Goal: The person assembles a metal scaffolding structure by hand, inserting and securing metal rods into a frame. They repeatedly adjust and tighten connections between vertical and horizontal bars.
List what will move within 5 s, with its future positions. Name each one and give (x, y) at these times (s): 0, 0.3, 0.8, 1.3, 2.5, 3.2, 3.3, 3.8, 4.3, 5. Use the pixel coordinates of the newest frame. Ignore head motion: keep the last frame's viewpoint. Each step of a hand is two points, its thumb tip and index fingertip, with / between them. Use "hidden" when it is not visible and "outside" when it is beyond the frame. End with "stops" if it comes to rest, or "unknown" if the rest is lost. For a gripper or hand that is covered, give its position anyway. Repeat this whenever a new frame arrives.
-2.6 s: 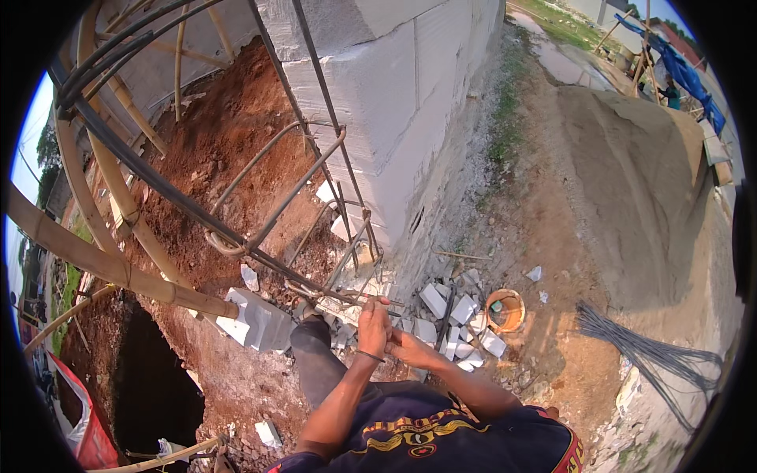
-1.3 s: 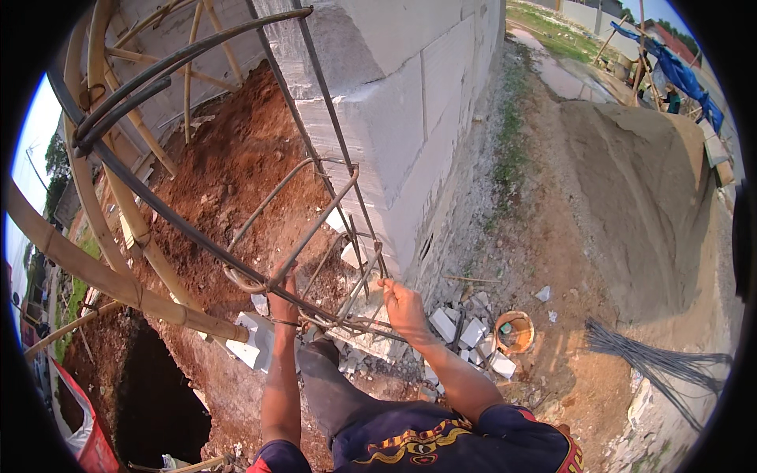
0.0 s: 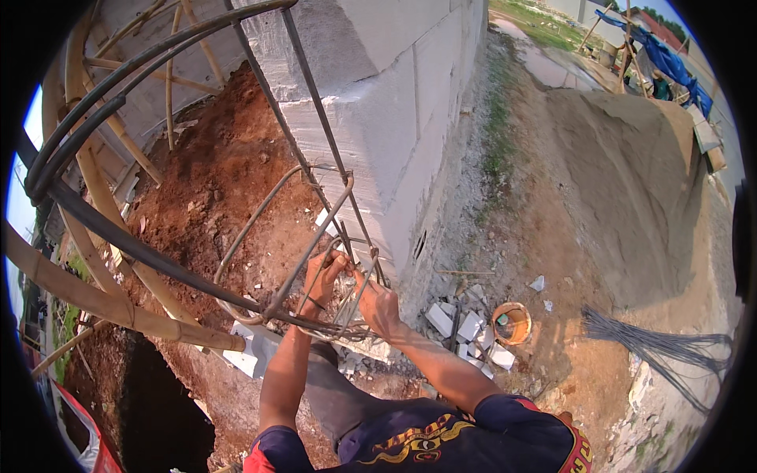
long metal pincers with dark handles: (364, 331) (364, 331) (364, 331) (383, 332) (360, 307) (377, 320) (374, 314) (364, 314) (375, 314) (365, 320)
left hand: (344, 257)/(348, 262) (344, 247)/(347, 253) (349, 253)/(347, 259) (346, 254)/(344, 259) (335, 265)/(343, 270) (306, 296)/(314, 294) (298, 306)/(306, 305) (347, 354)/(356, 355) (357, 316)/(373, 301) (346, 283)/(358, 266)
right hand: (361, 291)/(357, 272) (358, 302)/(356, 292) (391, 307)/(395, 299) (393, 346)/(403, 336) (368, 316)/(366, 308) (385, 317)/(364, 305) (371, 319)/(363, 304) (380, 309)/(363, 317) (382, 327)/(390, 308) (381, 321)/(378, 331)

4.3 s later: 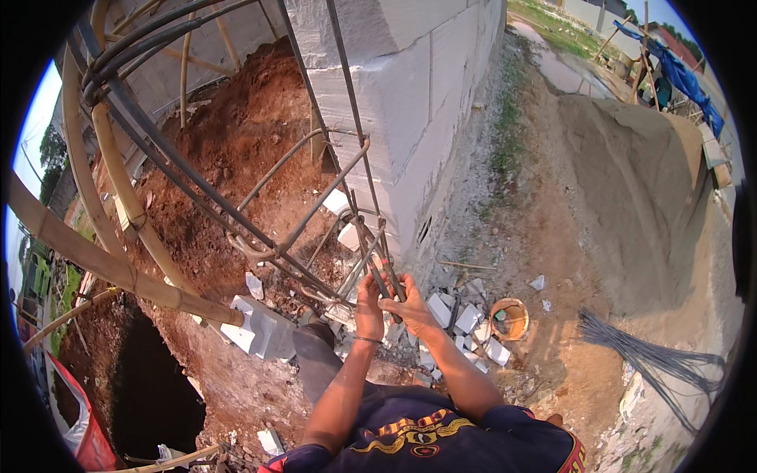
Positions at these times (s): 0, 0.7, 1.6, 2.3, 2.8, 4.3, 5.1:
left hand: (359, 289)/(376, 276) (351, 256)/(364, 240) (357, 246)/(365, 257) (374, 278)/(378, 280) (352, 293)/(360, 290) (371, 260)/(391, 257) (385, 255)/(389, 266)
right hand: (383, 300)/(392, 283) (383, 294)/(379, 305) (396, 286)/(379, 298) (392, 294)/(392, 294) (384, 295)/(402, 277) (415, 283)/(387, 298) (406, 288)/(390, 293)

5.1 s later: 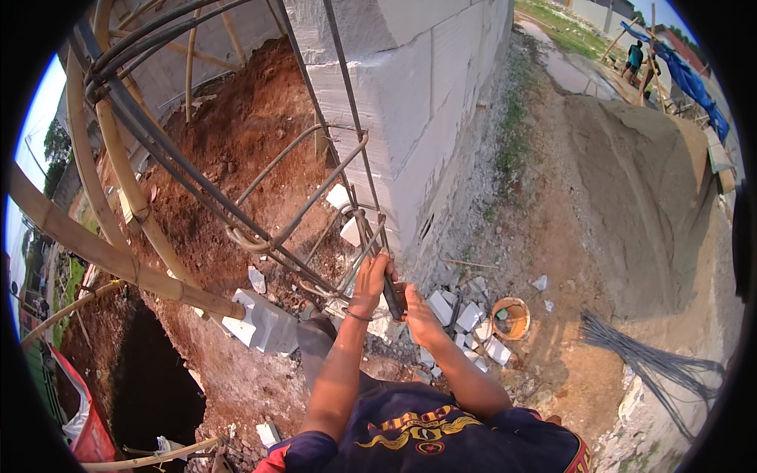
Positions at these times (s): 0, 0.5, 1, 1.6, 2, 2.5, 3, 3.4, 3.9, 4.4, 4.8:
long metal pincers with dark handles: (383, 274) (384, 278) (392, 281) (397, 274) (392, 263) (390, 259) (386, 269) (383, 261) (381, 267) (386, 282) (406, 324)
left hand: (385, 251)/(389, 261) (380, 250)/(391, 250) (390, 248)/(392, 259) (381, 240)/(388, 248) (372, 243)/(377, 254) (368, 244)/(379, 246) (374, 245)/(390, 244) (384, 256)/(391, 241) (386, 253)/(385, 244) (386, 259)/(389, 254) (392, 310)/(398, 309)
right hand: (405, 284)/(389, 289) (404, 278)/(378, 302) (408, 278)/(387, 298) (422, 273)/(397, 290) (400, 281)/(394, 291) (399, 280)/(398, 280) (408, 271)/(387, 292) (402, 275)/(387, 299) (400, 282)/(383, 303) (401, 291)/(387, 305) (407, 350)/(409, 342)

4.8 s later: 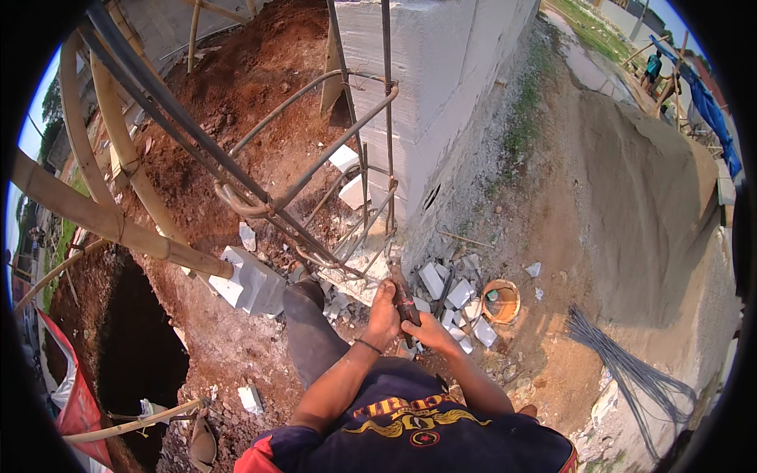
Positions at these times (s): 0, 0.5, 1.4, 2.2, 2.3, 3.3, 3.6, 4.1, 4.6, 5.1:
long metal pincers with dark handles: (402, 298) (404, 305) (381, 270) (381, 270) (381, 270) (381, 270) (381, 270) (376, 271) (381, 286) (385, 281)
left hand: (390, 283)/(396, 282) (371, 296)/(372, 297) (384, 268)/(384, 267) (352, 226)/(345, 218) (353, 223)/(344, 213) (359, 231)/(357, 229) (361, 230)/(359, 232) (370, 232)/(361, 237) (370, 240)/(361, 243) (368, 248)/(367, 250)
right hand: (401, 326)/(402, 316) (411, 329)/(412, 306) (407, 307)/(396, 306) (377, 254)/(372, 248) (377, 254)/(372, 247) (366, 242)/(362, 230) (357, 259)/(357, 251) (374, 282)/(385, 271) (383, 312)/(385, 308) (385, 303)/(376, 291)

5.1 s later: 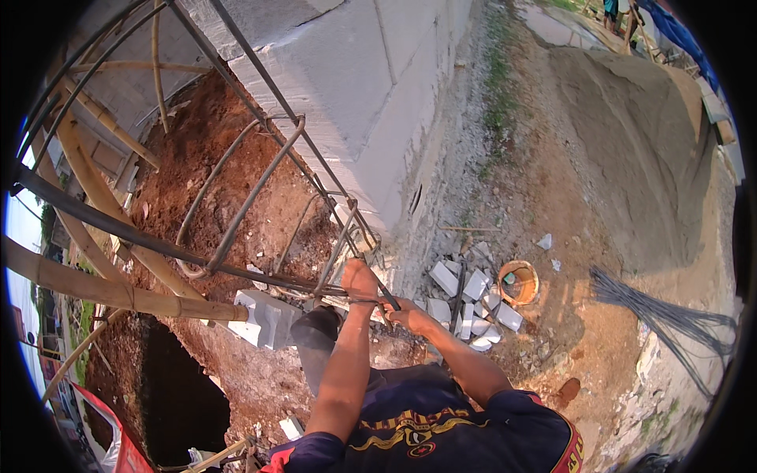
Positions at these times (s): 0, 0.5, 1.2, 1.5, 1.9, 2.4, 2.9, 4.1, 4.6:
long metal pincers with dark handles: (384, 293) (383, 282) (381, 275) (384, 286) stops
left hand: (361, 265)/(360, 268) (365, 267)/(359, 266) (393, 276)/(394, 277) (383, 273)/(388, 277) (386, 275)/(390, 280) (389, 275)/(391, 280) (391, 273)/(396, 278) (387, 273)/(393, 277) (389, 274)/(389, 279)
right hand: (388, 315)/(379, 305) (382, 302)/(378, 295) (399, 304)/(410, 292) (405, 295)/(393, 309) (402, 300)/(395, 304) (403, 298)/(399, 299) (397, 303)/(405, 289) (396, 303)/(400, 302) (402, 300)/(393, 309)

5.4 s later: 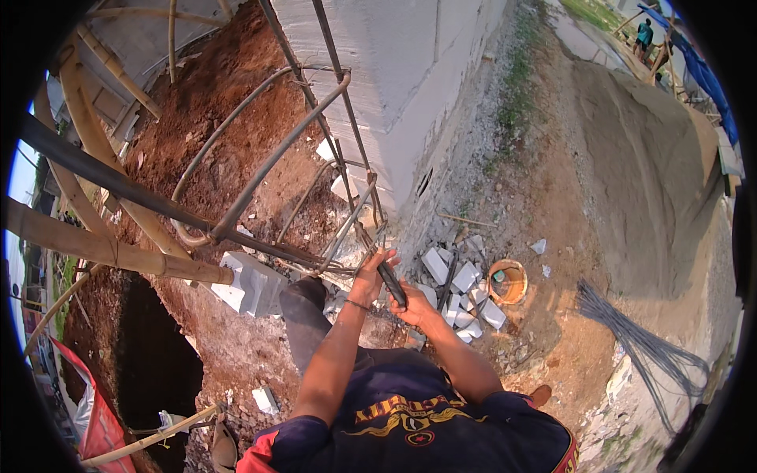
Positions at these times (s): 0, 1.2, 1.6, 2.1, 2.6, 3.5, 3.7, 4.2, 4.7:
long metal pincers with dark handles: (382, 267) (407, 312) (394, 279) (370, 261) (373, 267) stops
left hand: (383, 251)/(383, 256) (357, 302)/(358, 316) (334, 293)/(339, 304) (349, 282)/(354, 289) (347, 275)/(350, 279) (360, 278)/(365, 288) (361, 279)/(358, 284) (362, 280)/(365, 287) (365, 282)/(363, 289)
right hand: (403, 277)/(390, 289) (442, 323)/(439, 314) (415, 301)/(408, 289) (385, 278)/(382, 268) (372, 276)/(364, 269) (372, 283)/(372, 281) (369, 285)/(369, 284) (364, 296)/(364, 292) (379, 287)/(389, 272)

